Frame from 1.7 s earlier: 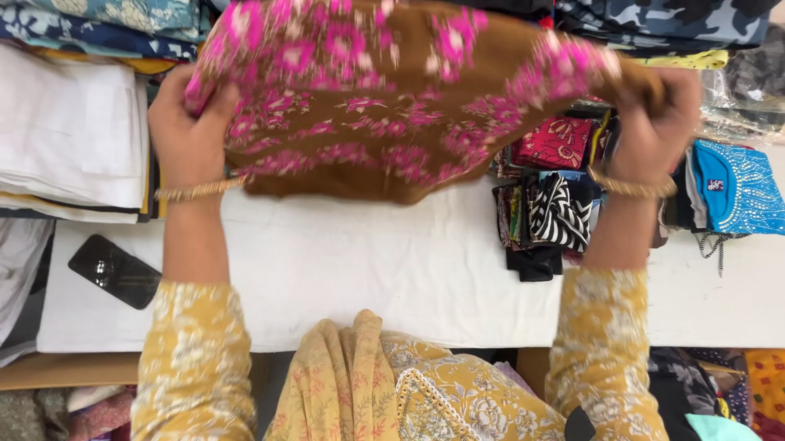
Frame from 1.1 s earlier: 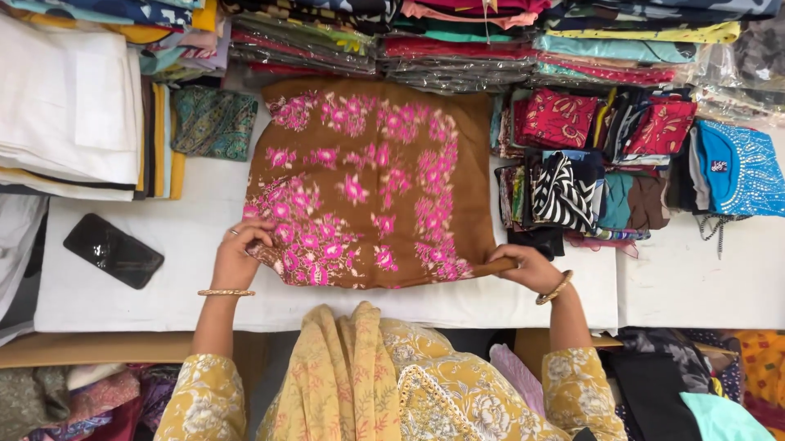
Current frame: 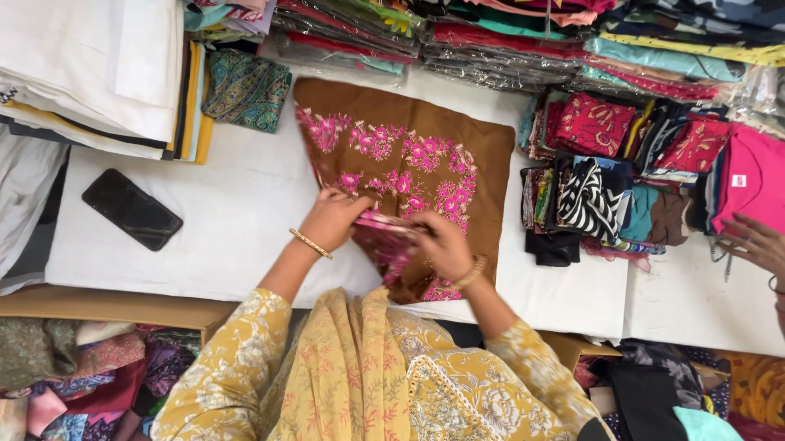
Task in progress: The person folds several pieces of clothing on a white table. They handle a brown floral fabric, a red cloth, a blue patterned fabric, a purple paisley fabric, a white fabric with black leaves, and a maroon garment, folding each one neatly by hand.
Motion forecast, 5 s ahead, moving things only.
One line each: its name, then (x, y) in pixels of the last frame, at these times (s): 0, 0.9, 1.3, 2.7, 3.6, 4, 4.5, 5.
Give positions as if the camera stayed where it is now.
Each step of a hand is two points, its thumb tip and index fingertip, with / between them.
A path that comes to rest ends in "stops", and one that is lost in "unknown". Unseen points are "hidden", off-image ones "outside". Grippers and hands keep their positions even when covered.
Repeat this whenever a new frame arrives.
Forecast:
brown floral fabric: (411, 178) (451, 214) (454, 213) (415, 177) (388, 191) (396, 197) (411, 150) (395, 203)
left hand: (353, 225)/(370, 205) (341, 191)/(338, 182) (334, 194)/(344, 182) (223, 223)/(230, 210) (285, 123)/(294, 117) (309, 136)/(323, 112) (281, 105)/(289, 106) (273, 229)/(288, 228)
right hand: (413, 235)/(407, 224) (581, 218)/(582, 215) (594, 216)/(594, 213) (582, 285)/(580, 281) (511, 177)/(511, 174) (487, 179)/(485, 153) (543, 158)/(540, 148) (496, 265)/(493, 259)

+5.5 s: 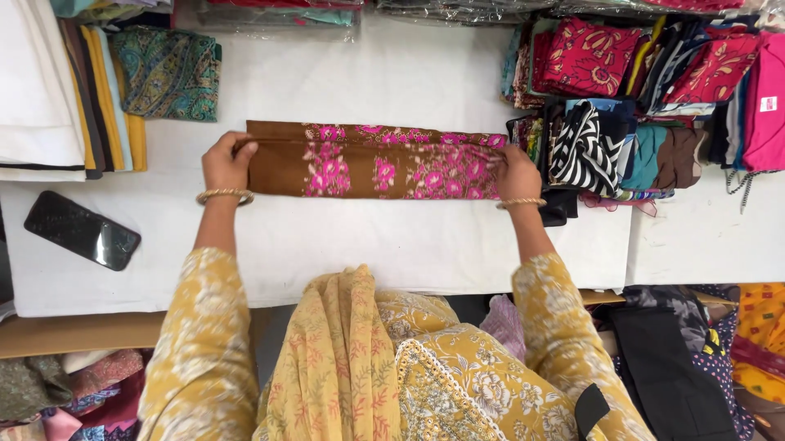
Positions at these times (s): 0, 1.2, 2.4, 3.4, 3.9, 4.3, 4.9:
brown floral fabric: (374, 162) (380, 154) (330, 154) (386, 168) (387, 167) (382, 166) (346, 159)
left hand: (257, 147)/(253, 140) (285, 163)/(268, 136) (288, 163)/(261, 144) (343, 166)/(327, 142) (336, 181)/(343, 154) (403, 206)/(399, 169) (320, 175)/(305, 168)
right hand: (500, 160)/(499, 153) (486, 172)/(514, 152) (387, 152)/(401, 144) (358, 195)/(353, 176) (455, 154)/(476, 133) (422, 163)/(430, 160) (370, 151)/(371, 140)

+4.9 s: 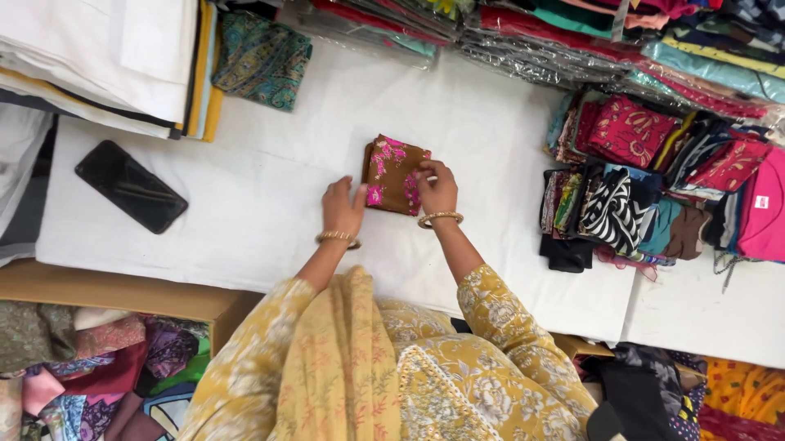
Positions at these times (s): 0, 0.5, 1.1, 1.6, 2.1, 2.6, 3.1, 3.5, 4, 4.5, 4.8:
brown floral fabric: (396, 176) (334, 107) (249, 51) (252, 40) stops
red satin cloth: (104, 375) (104, 375) (104, 375) (104, 375) (104, 375) (161, 335) (312, 225) (406, 202) (436, 178) (418, 120) (414, 133)
left hand: (364, 186)/(350, 177) (324, 115)/(312, 98) (239, 52)/(218, 19) (258, 79)/(247, 42) unknown
right hand: (415, 174)/(418, 164) (405, 205)/(413, 166) (403, 210)/(409, 168) (402, 209)/(409, 167) (400, 206)/(405, 165) (415, 212)/(417, 191) (392, 210)/(388, 179) (478, 180)/(474, 170) (484, 193)/(487, 173) (495, 161)/(508, 149) (457, 171)/(469, 168)

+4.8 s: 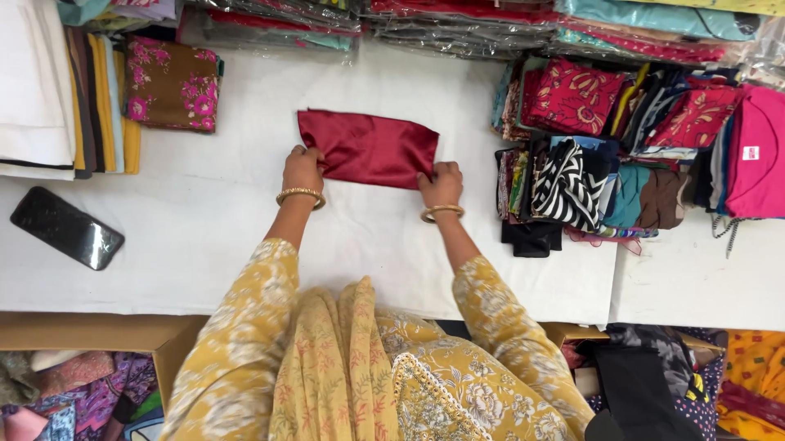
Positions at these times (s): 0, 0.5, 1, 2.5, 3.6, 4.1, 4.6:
red satin cloth: (368, 148) (382, 174) (391, 184) (333, 172) (362, 172) (376, 187) (378, 177)
left hand: (322, 171)/(321, 156) (378, 215)/(380, 185) (341, 155)/(344, 137) (331, 218)/(327, 198) (351, 173)/(332, 159) (344, 193)/(334, 189) (364, 178)/(353, 170)
right hand: (418, 179)/(431, 174) (382, 203)/(391, 171) (443, 177)/(449, 161) (348, 175)/(359, 160) (408, 194)/(413, 187) (417, 186)/(420, 183) (413, 187)/(415, 183)

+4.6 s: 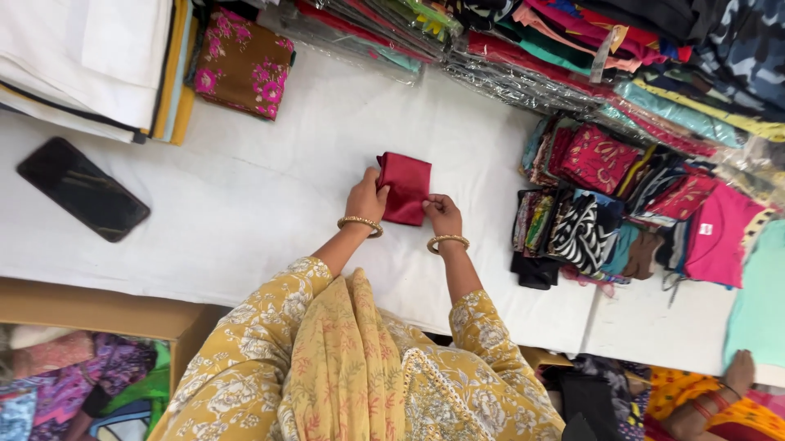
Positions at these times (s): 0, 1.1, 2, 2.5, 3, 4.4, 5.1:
red satin cloth: (405, 187) (251, 53) (244, 64) stops
blue patterned fabric: (15, 414) hidden hidden outside outside (341, 167) (336, 176)
left hand: (384, 185)/(375, 176) (272, 67)/(248, 21) unknown
right hand: (425, 203)/(426, 200) (419, 200)/(422, 200) (419, 194)/(422, 192) (418, 192)/(417, 190) (426, 185)/(424, 180) (419, 287)/(418, 279) (439, 302)/(444, 294)

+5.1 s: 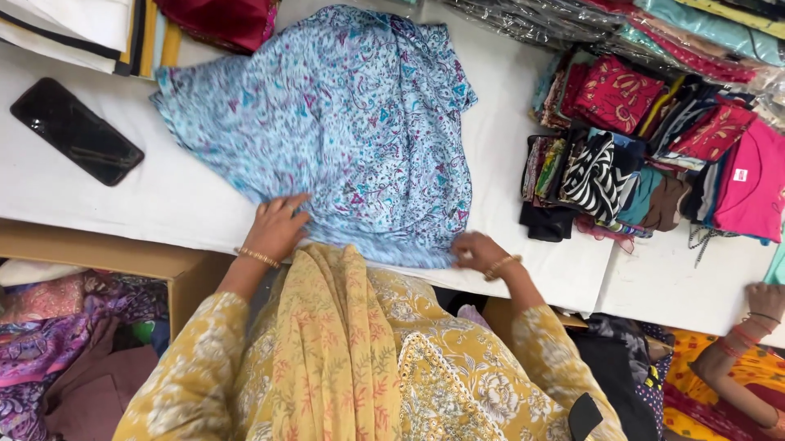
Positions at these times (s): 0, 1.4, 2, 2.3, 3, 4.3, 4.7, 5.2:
blue patterned fabric: (343, 135) (368, 163) (343, 154) (340, 151) (343, 153) hidden (435, 174) (386, 225)
left hand: (303, 236)/(308, 217) (123, 124)/(119, 113) (402, 220)/(416, 215) (424, 232)/(430, 225) (390, 213)/(392, 208) unknown
right hand: (454, 264)/(459, 256) (608, 254)/(605, 253) (471, 212)/(478, 197) (446, 223)/(452, 213) (485, 232)/(489, 221) unknown

